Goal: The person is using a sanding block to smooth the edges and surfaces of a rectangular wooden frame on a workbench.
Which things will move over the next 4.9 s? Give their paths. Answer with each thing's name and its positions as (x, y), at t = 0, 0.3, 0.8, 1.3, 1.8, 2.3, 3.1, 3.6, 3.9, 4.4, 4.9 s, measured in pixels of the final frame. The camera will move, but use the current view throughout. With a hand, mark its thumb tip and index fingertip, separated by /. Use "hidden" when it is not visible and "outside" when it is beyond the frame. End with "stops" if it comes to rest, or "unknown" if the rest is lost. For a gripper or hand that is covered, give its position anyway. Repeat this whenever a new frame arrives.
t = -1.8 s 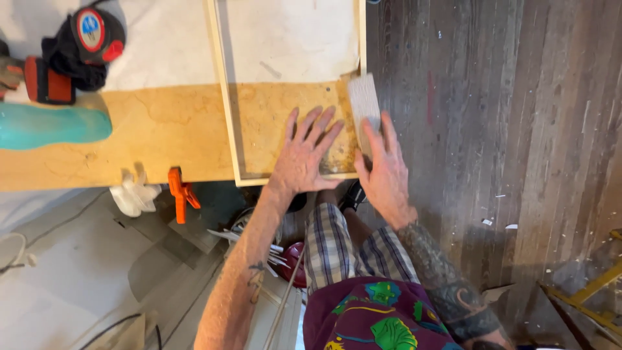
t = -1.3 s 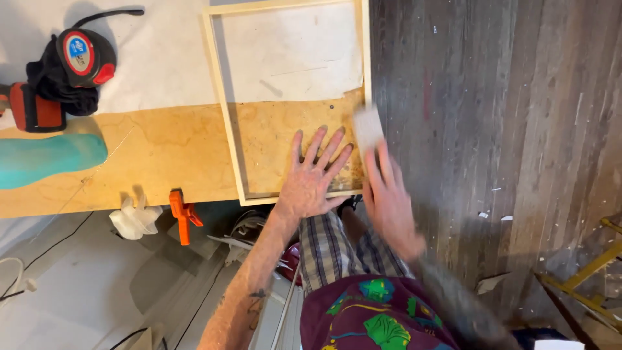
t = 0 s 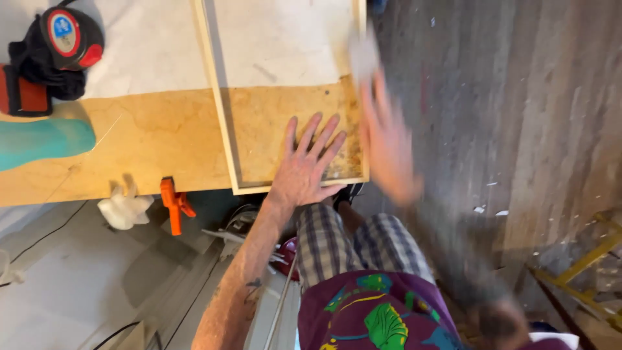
long sanding block: (372, 97) (368, 48) (368, 26) (368, 42) (372, 66) (371, 120) (367, 67) (369, 115) (363, 20) (366, 40) (368, 90)
right hand: (362, 124)/(359, 84) (357, 69)/(360, 28) (360, 50)/(359, 8) (356, 60)/(359, 19) (356, 82)/(357, 43) (357, 127)/(357, 93) (357, 75)/(357, 34) (356, 122)/(354, 89) (351, 43)/(351, 1) (352, 55)/(350, 16) (356, 102)/(353, 64)

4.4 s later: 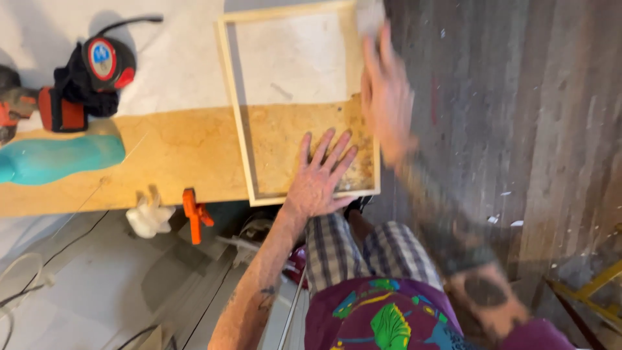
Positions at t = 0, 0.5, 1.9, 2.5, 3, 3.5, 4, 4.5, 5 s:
long sanding block: (379, 60) (381, 107) (382, 136) (380, 152) (384, 169) (383, 142) (386, 105) (384, 108) (382, 154)
left hand: (356, 197)/(358, 148) (355, 198)/(358, 150) (360, 201)/(354, 148) (361, 201)/(356, 148) (353, 197)/(358, 149) (352, 197)/(376, 146) (364, 210)/(373, 146) (353, 196)/(375, 146) (351, 197)/(374, 149)
right hand: (366, 74)/(364, 39) (370, 117)/(367, 82) (366, 141)/(371, 109) (367, 153)/(370, 123) (369, 169)/(370, 140) (383, 131)/(392, 102) (386, 88)/(397, 59) (381, 90)/(394, 62) (378, 144)/(390, 116)

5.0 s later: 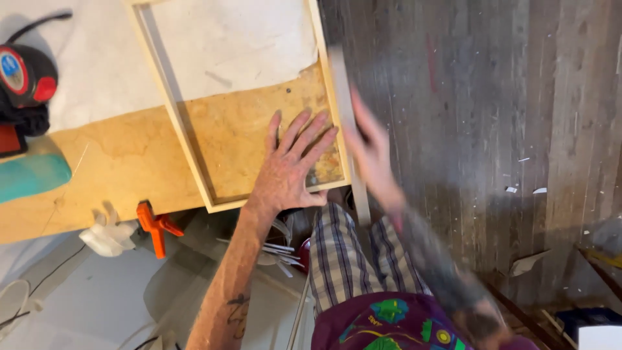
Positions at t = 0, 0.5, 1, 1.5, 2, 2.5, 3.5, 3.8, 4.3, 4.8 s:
rectangular wooden frame: (248, 87) (254, 87) (249, 87) (255, 88) (256, 89) (260, 94) (266, 109) stops
long sanding block: (349, 136) (360, 168) (364, 195) (361, 167) (356, 130) (340, 29) (340, 17) (341, 10) outside (337, 16)
left hand: (325, 189)/(340, 131) (328, 187)/(344, 132) (327, 188)/(343, 131) (332, 184)/(337, 130) (330, 183)/(344, 128) (343, 195)/(344, 133) (342, 208)/(346, 135) (341, 200)/(349, 134) (341, 203)/(350, 134) (347, 203)/(349, 136)
right hand: (342, 124)/(352, 88) (350, 165)/(360, 130) (357, 190)/(366, 157) (349, 163)/(357, 132) (346, 123)/(356, 88) (331, 2)/outside (337, 2)/outside outside outside (332, 5)/outside

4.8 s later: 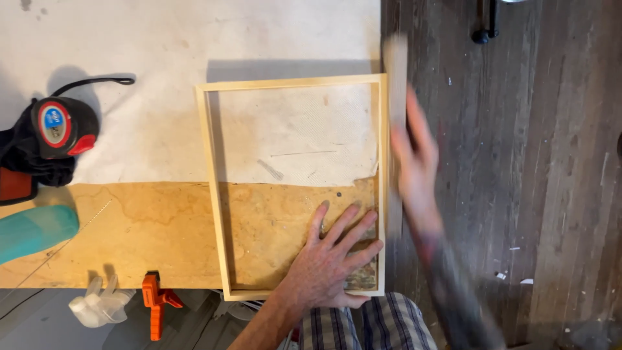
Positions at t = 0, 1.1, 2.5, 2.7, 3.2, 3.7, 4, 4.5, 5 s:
rectangular wooden frame: (297, 190) (286, 189) (297, 188) (302, 186) (303, 177) (299, 175) (300, 177) (296, 175) (291, 171)
long sanding block: (396, 136) (389, 150) (396, 105) (396, 202) (395, 122) (398, 126) (396, 99) (392, 159) (450, 223)
left hand: (368, 309)/(381, 240) (362, 296)/(369, 242) (363, 302)/(379, 240) (368, 303)/(385, 237) (369, 299)/(387, 232) (366, 299)/(384, 231) (366, 297)/(384, 232) (365, 296)/(374, 225) (364, 294)/(370, 216)
right hand: (394, 127)/(410, 91) (384, 147)/(397, 115) (397, 91)/(409, 59) (396, 196)/(410, 164) (394, 114)/(411, 79) (396, 117)/(412, 82) (397, 84)/(410, 55) (385, 146)/(380, 123) unknown

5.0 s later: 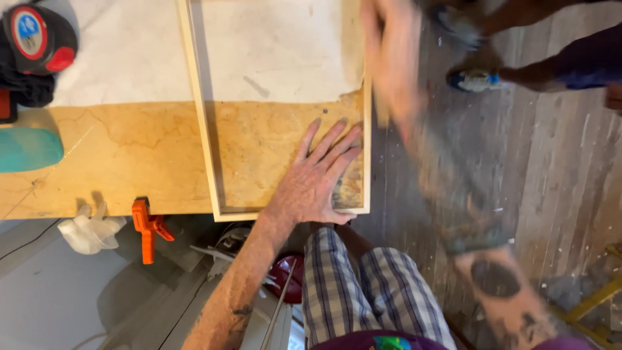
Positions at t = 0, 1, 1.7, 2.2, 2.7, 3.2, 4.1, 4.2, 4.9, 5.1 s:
rectangular wooden frame: (283, 101) (364, 162) (360, 153) (312, 112) (266, 131) (273, 130) (267, 125) stops
long sanding block: (436, 134) (543, 254) (524, 257) (523, 252) (483, 233) (393, 205) (388, 90) (384, 93) (382, 131) (382, 189)
left hand: (355, 223)/(360, 144) (415, 246)/(421, 228) (368, 288)/(360, 260) (317, 229)/(320, 214) (254, 214)/(267, 203) (265, 216)/(270, 209) (356, 213)/(345, 155) stops

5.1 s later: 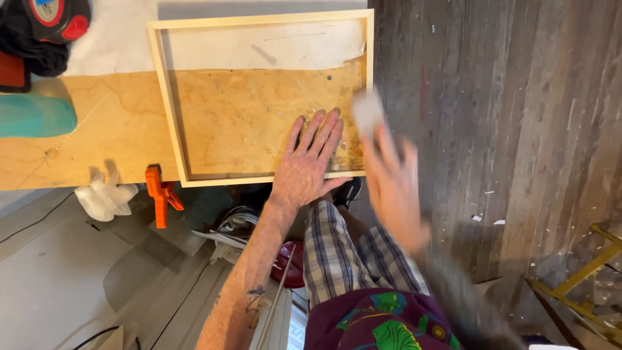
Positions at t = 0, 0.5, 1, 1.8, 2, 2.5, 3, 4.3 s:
long sanding block: (382, 154) (384, 177) (383, 115) (387, 132) (385, 120) (385, 167) (384, 152) (383, 107)
left hand: (358, 180)/(344, 123) (359, 179)/(344, 122) (358, 178)/(343, 121) (359, 178)/(342, 119) (358, 179)/(342, 121) (358, 177)/(344, 121) (349, 180)/(346, 117) (353, 178)/(350, 111)
right hand: (370, 158)/(366, 130) (370, 178)/(366, 151) (373, 134)/(366, 106) (385, 141)/(369, 111) (377, 130)/(370, 99) (370, 166)/(367, 142) (367, 156)/(365, 131) (368, 115)/(368, 84)

